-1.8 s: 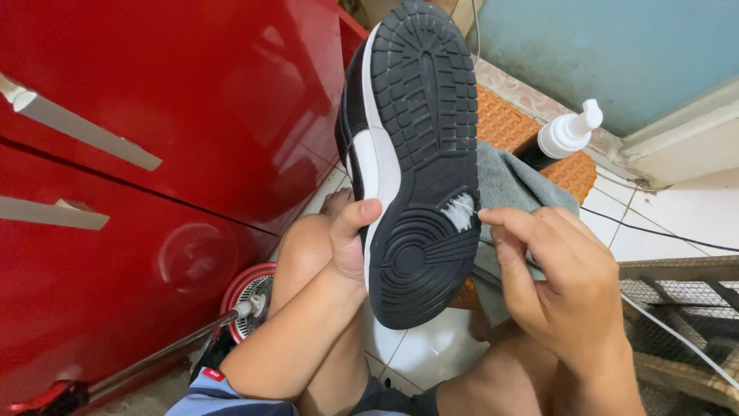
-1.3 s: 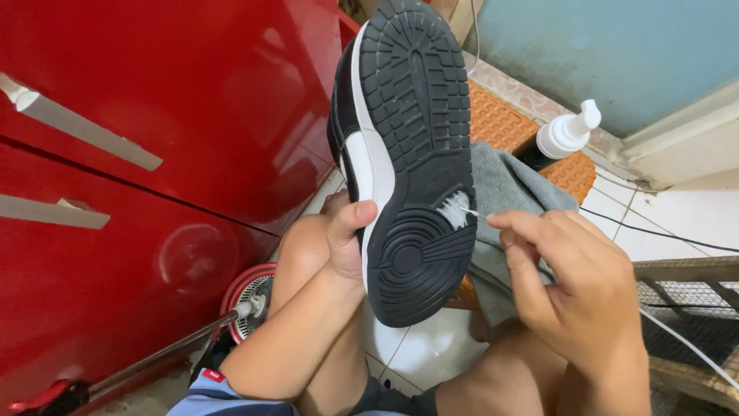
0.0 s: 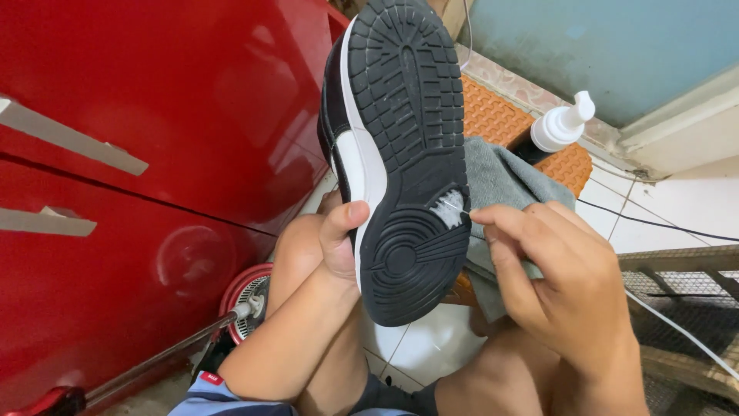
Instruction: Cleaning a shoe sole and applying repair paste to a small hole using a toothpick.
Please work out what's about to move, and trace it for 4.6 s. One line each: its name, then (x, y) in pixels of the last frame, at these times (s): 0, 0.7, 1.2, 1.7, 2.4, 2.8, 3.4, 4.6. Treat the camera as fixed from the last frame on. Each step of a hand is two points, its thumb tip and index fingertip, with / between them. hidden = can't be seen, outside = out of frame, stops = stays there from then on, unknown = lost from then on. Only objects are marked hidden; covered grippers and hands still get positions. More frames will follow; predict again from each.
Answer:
thin toothpick: (461, 209) (479, 206) (467, 204) (483, 212) (470, 206) (468, 210) (478, 215) (478, 214)
right hand: (498, 244)/(479, 217) (509, 236)/(496, 213) (500, 238)/(484, 213) (514, 245)/(497, 218) (506, 239)/(490, 216) (497, 237)/(485, 214) (510, 240)/(494, 220) (508, 243)/(492, 220)

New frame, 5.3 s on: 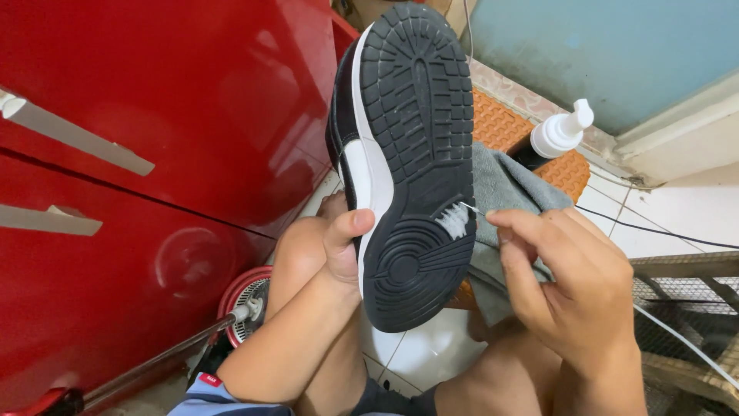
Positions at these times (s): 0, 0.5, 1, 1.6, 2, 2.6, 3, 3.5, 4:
thin toothpick: (476, 209) (477, 209) (475, 216) (482, 218) (475, 212) (475, 210) (482, 209) (485, 220) (477, 212)
right hand: (509, 242)/(495, 217) (506, 242)/(493, 217) (506, 240)/(492, 219) (513, 242)/(500, 219) (503, 242)/(491, 222) (509, 242)/(494, 218) (512, 235)/(501, 216) (518, 243)/(507, 226) (507, 242)/(496, 220)

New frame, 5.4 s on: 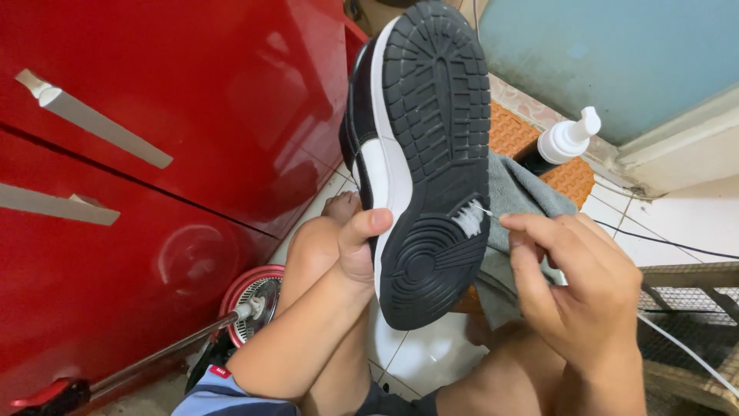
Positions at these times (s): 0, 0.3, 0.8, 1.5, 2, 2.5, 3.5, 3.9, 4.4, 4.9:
thin toothpick: (490, 214) (492, 213) (483, 216) (478, 221) (475, 214) (488, 225) (487, 223) (493, 231) (478, 219) (483, 230)
right hand: (520, 243)/(509, 223) (522, 240)/(513, 222) (513, 244)/(504, 223) (510, 251)/(497, 229) (502, 244)/(492, 222) (518, 252)/(503, 231) (520, 256)/(505, 235) (523, 251)/(510, 232) (505, 249)/(493, 227) (507, 251)/(494, 233)

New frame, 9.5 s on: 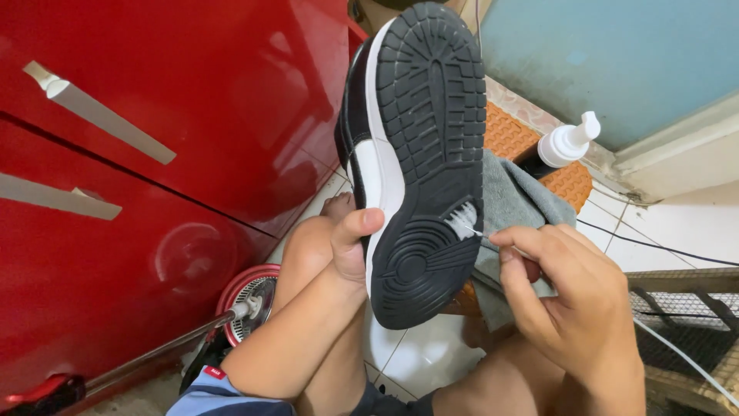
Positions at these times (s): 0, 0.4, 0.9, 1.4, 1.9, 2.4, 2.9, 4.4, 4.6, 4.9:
left hand: (369, 216)/(382, 197) (368, 214)/(386, 196) (375, 217)/(396, 193) (376, 219)/(394, 194) (368, 217)/(381, 196) (377, 221)/(392, 197) (372, 217)/(390, 193) (385, 221)/(411, 204) (374, 218)/(373, 190) (372, 217)/(373, 197)

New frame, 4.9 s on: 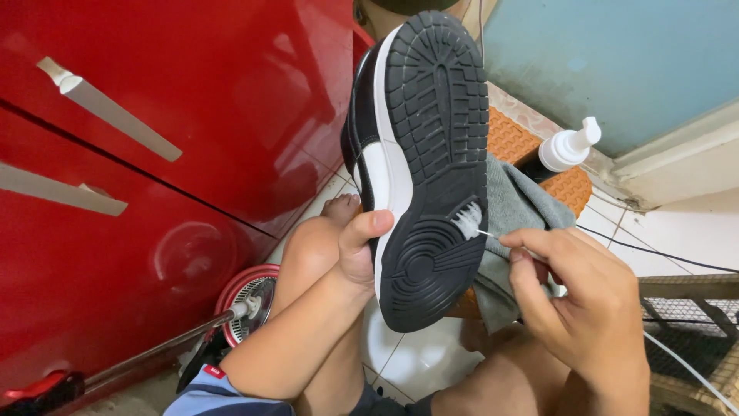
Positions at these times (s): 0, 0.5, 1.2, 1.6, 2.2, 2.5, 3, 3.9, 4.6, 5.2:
black and white sneaker: (421, 170) (430, 176) (420, 171) (420, 172) (421, 171) (419, 169) (434, 180) (424, 177) stops
left hand: (374, 219)/(374, 199) (381, 220)/(401, 197) (381, 217)/(401, 193) (385, 219)/(408, 196) (382, 219)/(404, 197) (379, 220)/(401, 194) (393, 224)/(422, 208) (388, 221)/(413, 201) (385, 222)/(409, 200) (376, 218)/(379, 197)

